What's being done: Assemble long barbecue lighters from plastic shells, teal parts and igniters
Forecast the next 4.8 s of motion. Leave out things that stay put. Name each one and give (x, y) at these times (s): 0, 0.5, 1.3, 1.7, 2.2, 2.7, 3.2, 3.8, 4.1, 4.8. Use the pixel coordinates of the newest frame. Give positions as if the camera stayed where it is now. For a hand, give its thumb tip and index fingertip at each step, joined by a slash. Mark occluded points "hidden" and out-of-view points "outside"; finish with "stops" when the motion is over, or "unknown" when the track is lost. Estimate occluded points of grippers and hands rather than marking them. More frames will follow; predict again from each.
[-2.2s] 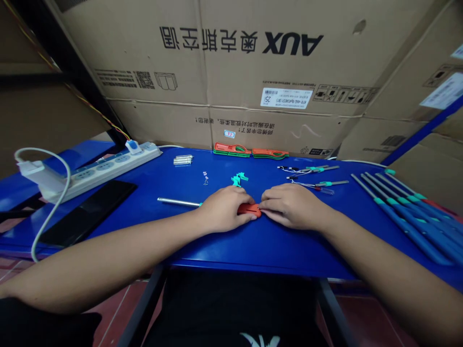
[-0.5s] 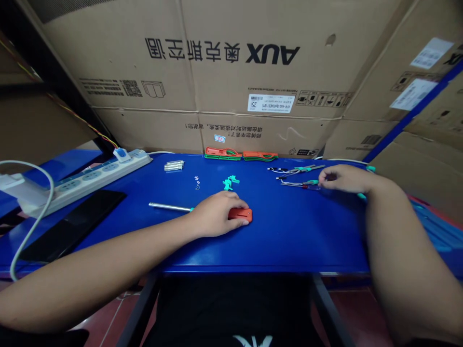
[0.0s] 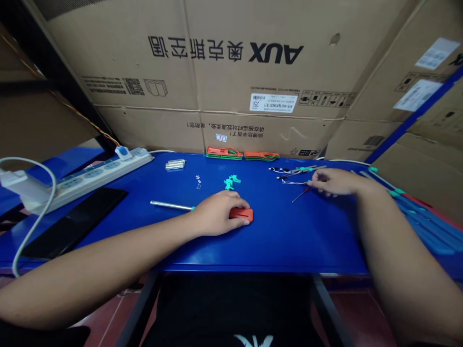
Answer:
small screwdriver with clear red handle: (305, 191) (268, 186) (260, 192) (258, 197) (257, 192) (258, 193) (259, 197) (258, 195) (260, 188) (257, 195)
left hand: (249, 222)/(250, 212) (251, 224)/(252, 213) (251, 225)/(253, 213) (251, 225)/(253, 212) (261, 206)/(259, 213) (259, 208)/(263, 213) (259, 209)/(259, 218) (261, 208)/(262, 216) (259, 208)/(261, 217) (257, 208)/(259, 217)
right hand: (304, 185)/(314, 187) (272, 173)/(269, 170) (270, 183)/(255, 170) (265, 195)/(254, 188) (247, 183)/(266, 184) (253, 180)/(268, 184) (259, 186)/(259, 184) (260, 192)/(263, 192) (257, 189)/(268, 187) (266, 190)/(263, 197)

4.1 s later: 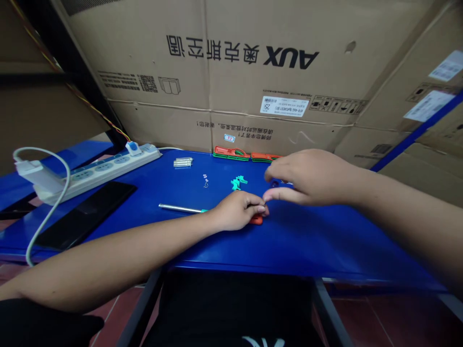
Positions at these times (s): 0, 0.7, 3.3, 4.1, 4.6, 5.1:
orange long barbecue lighter: (213, 213) (212, 213) (214, 232) (223, 221) (383, 235) (384, 224)
small screwdriver with clear red handle: (271, 190) (268, 197) (290, 202) stops
right hand: (268, 191)/(278, 190) (277, 192)/(273, 198) unknown

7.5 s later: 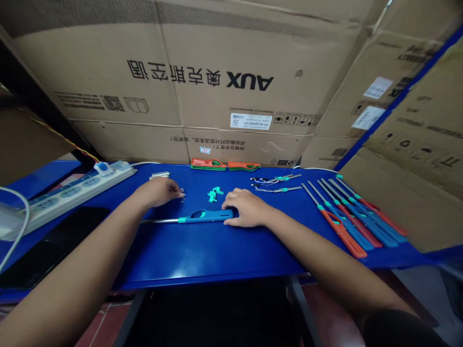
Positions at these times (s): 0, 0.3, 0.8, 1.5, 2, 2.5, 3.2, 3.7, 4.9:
left hand: (184, 198)/(178, 199) (181, 200)/(180, 202) (188, 195)/(184, 197) (188, 200)/(184, 202) (224, 196)/(218, 203) (229, 227)/(231, 215) stops
right hand: (225, 226)/(224, 215) (253, 200)/(256, 200) (228, 210)/(226, 210) (237, 204)/(236, 202) (223, 203)/(219, 203) (233, 212)/(231, 215) (235, 217)/(230, 217) (235, 219)/(230, 220) (236, 219)/(232, 222)

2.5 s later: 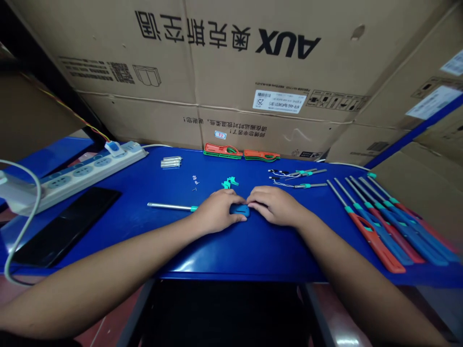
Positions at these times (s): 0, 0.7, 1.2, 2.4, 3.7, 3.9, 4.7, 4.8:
right hand: (251, 205)/(247, 208) (253, 210)/(246, 209) (252, 212)/(246, 213) (254, 212)/(248, 215) (264, 182)/(259, 173) (261, 184)/(255, 176) (255, 190)/(251, 181) (248, 193)/(250, 184)

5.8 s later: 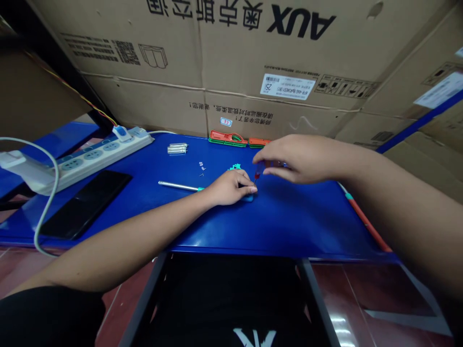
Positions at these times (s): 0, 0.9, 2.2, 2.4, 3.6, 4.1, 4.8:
small screwdriver with clear red handle: (258, 174) (258, 178) (255, 171) (253, 178) (252, 179) (278, 185) (278, 190)
blue long barbecue lighter: (210, 191) (208, 191) (206, 193) (205, 193) (204, 199) (210, 192) (261, 199)
left hand: (257, 191)/(255, 196) (255, 193)/(255, 197) (256, 189)/(254, 196) (253, 198)/(257, 187) (240, 203)/(243, 192) (244, 201)/(252, 189) (264, 219)/(272, 217)
right hand: (261, 172)/(256, 168) (265, 176)/(267, 177) (253, 177)/(252, 171) (260, 172)/(261, 173) (250, 174)/(258, 174) (285, 186)/(287, 188) (284, 226)/(264, 211)

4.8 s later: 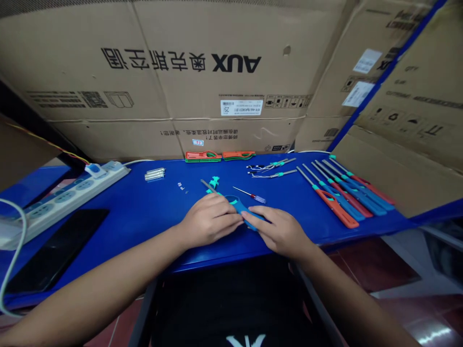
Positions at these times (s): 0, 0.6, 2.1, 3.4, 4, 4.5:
orange long barbecue lighter: (330, 201) (330, 201) (330, 201) (341, 190) (348, 191) (359, 207)
blue long barbecue lighter: (234, 207) (354, 202) (348, 193) hidden (330, 192) (330, 192)
left hand: (239, 224)/(245, 221) (218, 198)/(226, 195) (223, 199)/(231, 198) (225, 201)/(232, 200) stops
right hand: (259, 227)/(239, 217) (366, 224)/(356, 202) (355, 198)/(357, 193) (343, 200)/(348, 205) (354, 201)/(364, 199) (370, 223)/(374, 222)

